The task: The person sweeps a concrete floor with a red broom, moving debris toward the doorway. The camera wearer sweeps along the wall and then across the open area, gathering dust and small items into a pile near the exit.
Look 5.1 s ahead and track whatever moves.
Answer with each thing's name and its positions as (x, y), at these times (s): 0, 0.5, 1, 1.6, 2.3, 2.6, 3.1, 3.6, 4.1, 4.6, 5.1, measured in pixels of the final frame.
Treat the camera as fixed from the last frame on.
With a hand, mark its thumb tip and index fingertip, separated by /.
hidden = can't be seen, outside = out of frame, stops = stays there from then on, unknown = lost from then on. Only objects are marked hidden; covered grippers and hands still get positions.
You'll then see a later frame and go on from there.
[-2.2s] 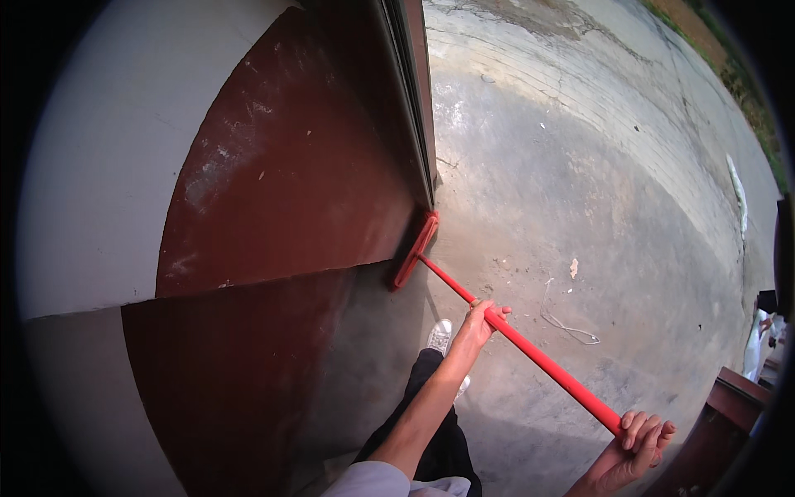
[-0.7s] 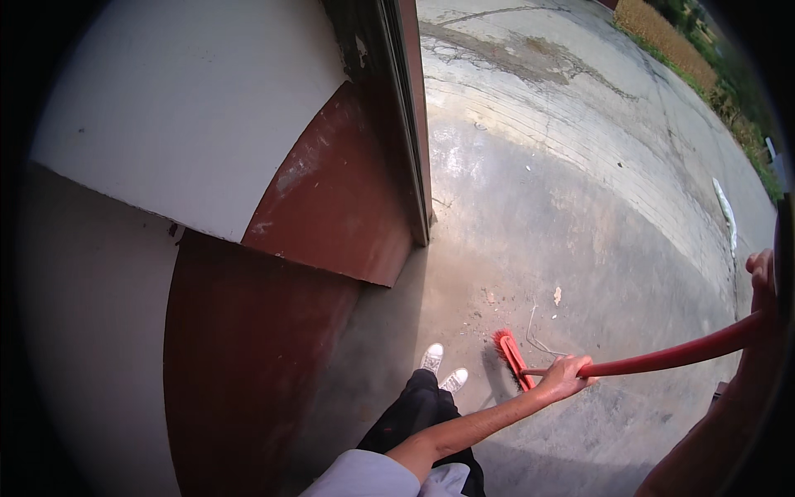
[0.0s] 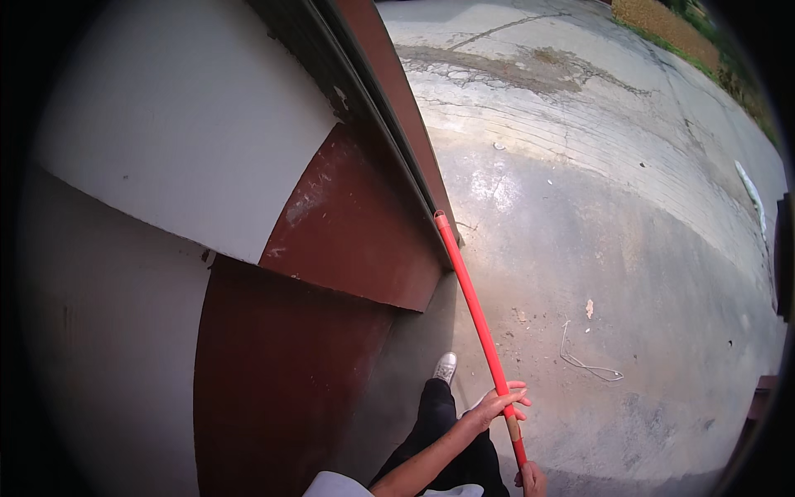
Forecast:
red broom: (511, 419) (486, 363) (472, 334) (472, 332) (482, 338) (520, 380) (673, 422) (573, 477) (470, 362) (464, 306) (483, 302)
left hand: (522, 392)/(523, 388) (443, 404)/(443, 407) (409, 404)/(410, 406) (409, 403)/(410, 405) (414, 406)/(415, 409) (439, 403)/(440, 405) (549, 447)/(547, 448) (549, 404)/(552, 413) (488, 370)/(488, 373) (484, 321)/(485, 325) (502, 319)/(504, 323)
right hand: (525, 476)/(521, 476) (509, 429)/(516, 420) (488, 381)/(493, 371) (493, 384)/(498, 374) (500, 390)/(506, 381) (536, 444)/(547, 436) (616, 454)/(620, 456) (559, 456)/(564, 452) (678, 466)/(693, 444) (583, 359)/(598, 350) (611, 365)/(630, 348)

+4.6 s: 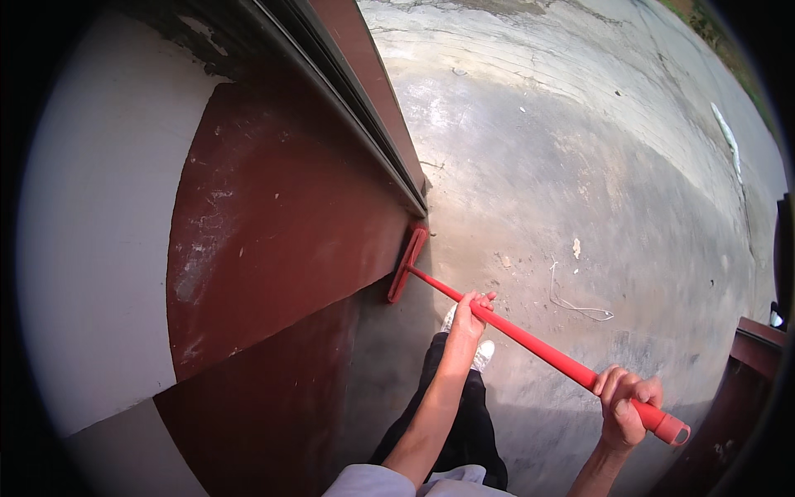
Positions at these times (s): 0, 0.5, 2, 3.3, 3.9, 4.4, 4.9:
red broom: (462, 301) (485, 294) (496, 281) (506, 307) (494, 304) (503, 305) (494, 314)
left hand: (476, 293)/(479, 298) (499, 291)/(501, 295) (509, 295)/(507, 298) (518, 323)/(510, 319) (508, 325)/(501, 321) (515, 326)/(509, 324) (510, 338)/(502, 333)
right hand: (632, 411)/(649, 401) (655, 407)/(676, 390) (550, 432)/(541, 420) (527, 469)/(530, 450) (512, 470)/(513, 453) (520, 466)/(519, 448) (513, 473)/(516, 455)

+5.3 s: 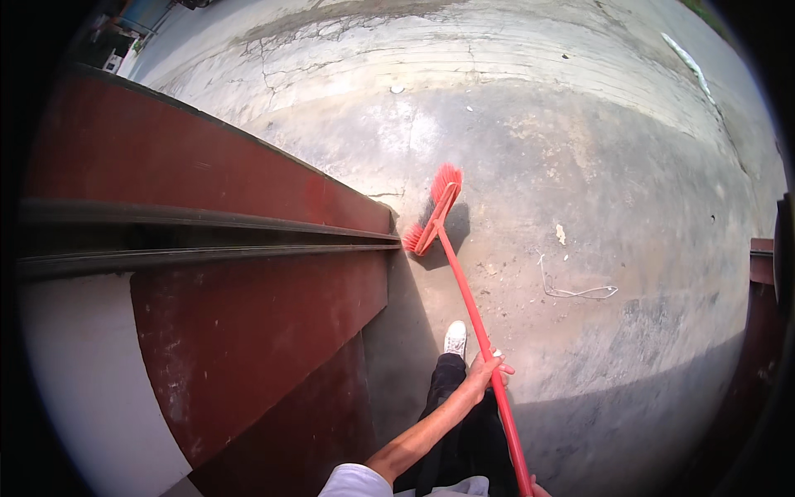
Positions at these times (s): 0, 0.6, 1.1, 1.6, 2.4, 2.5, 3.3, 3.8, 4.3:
red broom: (481, 335) (470, 290) (473, 305) (478, 351) (534, 384) (522, 391) (486, 378) (471, 329) (483, 358)
left hand: (499, 355)/(493, 350) (495, 315)/(488, 308) (493, 331)/(490, 327) (505, 370)/(500, 366) (551, 402)/(543, 392) (544, 411)/(538, 401) (505, 384)/(504, 386) (491, 343)/(486, 340) (512, 382)/(506, 374)
right hand: (523, 488)/(524, 470) (520, 448)/(513, 434) (507, 433)/(502, 418) (524, 477)/(524, 456) outside/(564, 483) outside/(566, 488) (523, 486)/(528, 464) (502, 456)/(507, 432) (525, 496)/(530, 473)

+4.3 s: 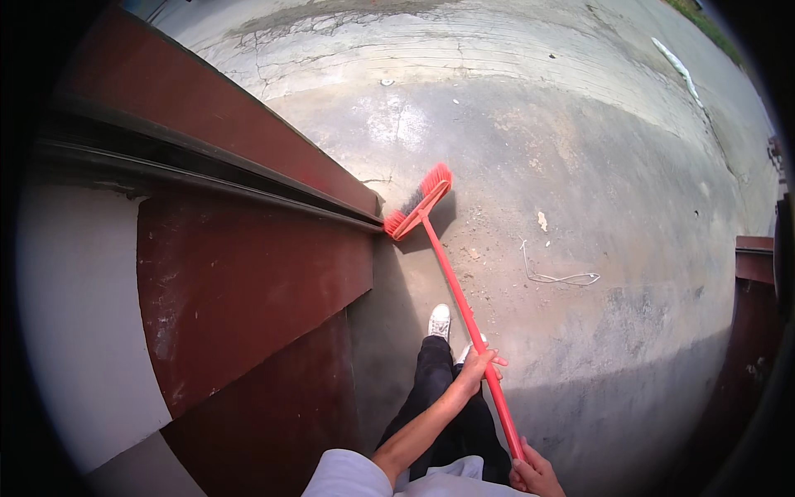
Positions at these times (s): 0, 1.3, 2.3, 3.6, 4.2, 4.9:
red broom: (471, 326) (508, 405) (505, 443) (494, 454) (469, 425) (468, 488)
left hand: (499, 352)/(493, 346) (526, 412)/(526, 414) (506, 467)/(500, 464) (470, 458)/(468, 456) (469, 449)/(468, 449) outside
right hand: (519, 464)/(522, 442) outside outside outside outside outside

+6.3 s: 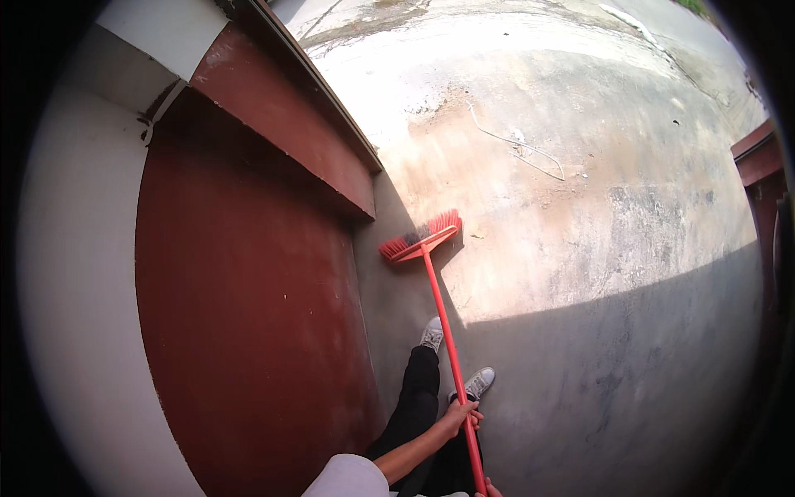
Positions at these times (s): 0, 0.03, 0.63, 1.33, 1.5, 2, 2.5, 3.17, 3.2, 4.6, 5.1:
red broom: (455, 363) (454, 366) (422, 271) (433, 254) (431, 262) (447, 290) (449, 301) (559, 407) (561, 408) (596, 258) (638, 336)
left hand: (478, 404)/(475, 408) (477, 403)/(474, 407) (444, 324)/(443, 327) (453, 313)/(452, 317) (452, 315)/(449, 319) (465, 331)/(463, 333) (451, 336)/(450, 340) (540, 439)/(535, 438) (541, 447)/(536, 447) (589, 293)/(584, 299) (638, 382)/(632, 384)
right hand: (480, 492)/(487, 478) (477, 488)/(483, 475) (423, 418)/(435, 402) (427, 409)/(435, 397) (422, 389)/(425, 383) (460, 495)/(470, 482) (444, 463)/(452, 447) outside outside (649, 382)/(650, 367) (673, 447)/(673, 437)

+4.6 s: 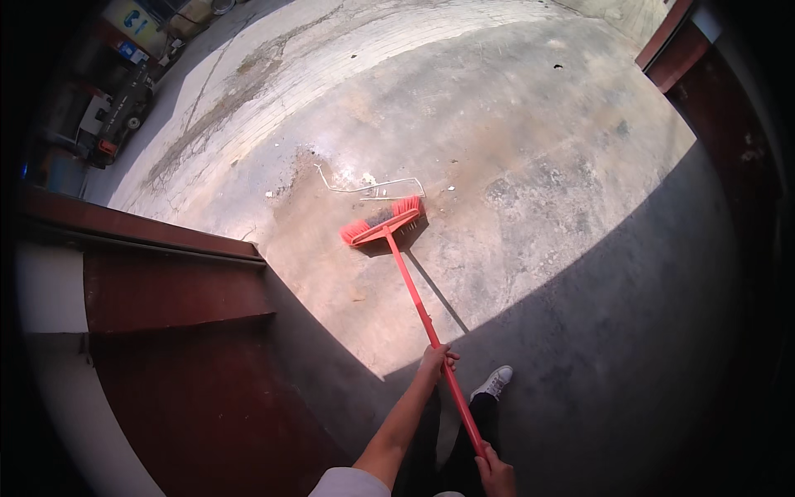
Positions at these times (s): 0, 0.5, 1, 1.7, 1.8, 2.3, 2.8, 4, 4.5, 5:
red broom: (429, 327) (530, 367) (552, 339) (559, 323) (564, 336) (486, 349) (417, 441) (322, 377) (317, 361) (339, 337)
left hand: (453, 346)/(451, 351) (554, 403)/(549, 404) (577, 376)/(574, 378) (586, 361)/(582, 364) (589, 367)/(586, 372) (519, 340)/(522, 342) (437, 415)/(443, 418) (351, 353)/(357, 352) (352, 339)/(359, 340) (378, 322)/(384, 324)
right hand: (485, 461)/(490, 443) (584, 486)/(586, 473) (625, 446)/(624, 433) (637, 429)/(635, 417) (640, 425)/(637, 413) (624, 385)/(612, 372) (498, 414)/(494, 409) (422, 397)/(413, 379) (401, 386)/(387, 369) (429, 385)/(421, 364)

